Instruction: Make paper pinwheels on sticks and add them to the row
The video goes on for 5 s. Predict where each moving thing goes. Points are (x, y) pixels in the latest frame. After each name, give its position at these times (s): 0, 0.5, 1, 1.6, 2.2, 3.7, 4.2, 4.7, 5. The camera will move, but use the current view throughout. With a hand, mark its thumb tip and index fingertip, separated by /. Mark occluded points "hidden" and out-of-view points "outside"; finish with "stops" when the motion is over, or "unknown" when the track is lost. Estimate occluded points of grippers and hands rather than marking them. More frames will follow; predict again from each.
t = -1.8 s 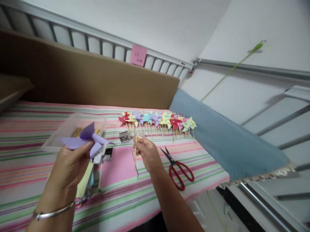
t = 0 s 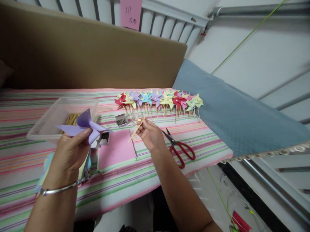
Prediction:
purple paper pinwheel: (86, 127) (86, 127) (93, 130) (106, 140) (120, 143) (116, 141) stops
thin wooden stick: (136, 130) (136, 130) (129, 122) (120, 131) (125, 132) (120, 133) stops
left hand: (94, 128)/(89, 121) (94, 128)/(89, 122) (100, 131)/(96, 126) (108, 138)/(110, 138) (118, 143)/(122, 141) (113, 137)/(116, 136) stops
right hand: (142, 120)/(142, 120) (142, 119)/(143, 121) (140, 121)/(143, 119) (127, 130)/(125, 129) (128, 133)/(126, 134) (125, 132)/(121, 136) (125, 133)/(122, 134) stops

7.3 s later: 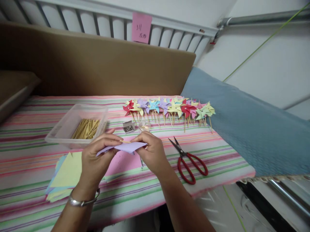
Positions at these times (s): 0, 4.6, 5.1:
purple paper pinwheel: (124, 148) (216, 114) (214, 117)
right hand: (133, 143)/(131, 145) (213, 126)/(214, 125) (223, 142)/(223, 140)

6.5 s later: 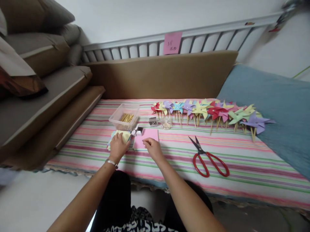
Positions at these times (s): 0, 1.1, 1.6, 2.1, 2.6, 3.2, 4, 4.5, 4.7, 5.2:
yellow paper square: (124, 135) hidden (128, 134) (155, 137) (146, 127) (126, 115) (122, 112) (125, 114) (125, 114) (130, 115)
red-handled scissors: (204, 156) (204, 156) (204, 156) (204, 156) (204, 156) (202, 159) (144, 142) stops
right hand: (144, 142)/(142, 142) (143, 144)/(140, 145) (151, 138)/(146, 140) (163, 135)/(161, 138) (180, 139)/(181, 137) (199, 159)/(208, 156) (137, 140)/(139, 140) (138, 143)/(140, 144) stops

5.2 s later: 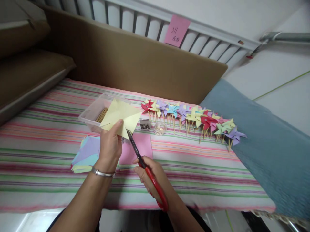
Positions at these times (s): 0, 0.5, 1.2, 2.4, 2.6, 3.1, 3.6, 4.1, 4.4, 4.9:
yellow paper square: (122, 118) (125, 119) (126, 120) (129, 120) (129, 120) (129, 122) (129, 123) (124, 121) (114, 117) (149, 148)
red-handled scissors: (145, 168) (146, 166) (147, 166) (150, 163) (150, 163) (149, 163) (149, 164) (147, 166) (156, 166) (172, 151)
left hand: (123, 119)/(117, 112) (126, 121)/(121, 114) (128, 122)/(123, 116) (131, 123)/(128, 120) (131, 124)/(128, 119) (131, 123)/(129, 119) (131, 123)/(129, 118) (126, 121)/(124, 118) (117, 119)/(114, 113) (153, 147)/(151, 142)
right hand: (132, 166)/(133, 165) (135, 167)/(135, 163) (136, 166)/(136, 163) (140, 162)/(139, 162) (140, 163)/(139, 163) (139, 164)/(139, 163) (138, 164)/(139, 163) (140, 170)/(137, 164) (151, 173)/(145, 160) (159, 153)/(162, 143)

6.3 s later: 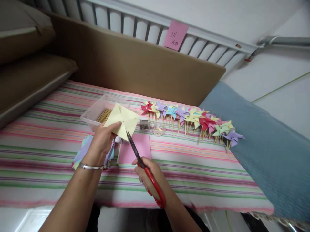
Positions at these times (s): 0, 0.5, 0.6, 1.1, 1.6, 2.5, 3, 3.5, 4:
yellow paper square: (122, 121) (127, 122) (127, 123) (127, 123) (127, 123) (131, 133) (152, 146) (144, 133) (126, 126)
red-handled scissors: (143, 167) (145, 165) (145, 165) (145, 163) (145, 163) (165, 152) (173, 151) (165, 150) (149, 166)
left hand: (124, 123)/(121, 118) (127, 124)/(126, 119) (128, 124)/(126, 119) (128, 124)/(126, 120) (128, 124)/(127, 120) (129, 132)/(130, 127) (148, 139)/(149, 138) (148, 137)/(145, 131) (128, 129)/(127, 125)
right hand: (133, 166)/(133, 165) (135, 164)/(135, 164) (135, 164)/(134, 163) (135, 164)/(135, 163) (134, 163)/(135, 164) (159, 151)/(156, 145) (164, 150)/(164, 144) (155, 150)/(158, 143) (140, 166)/(138, 162)

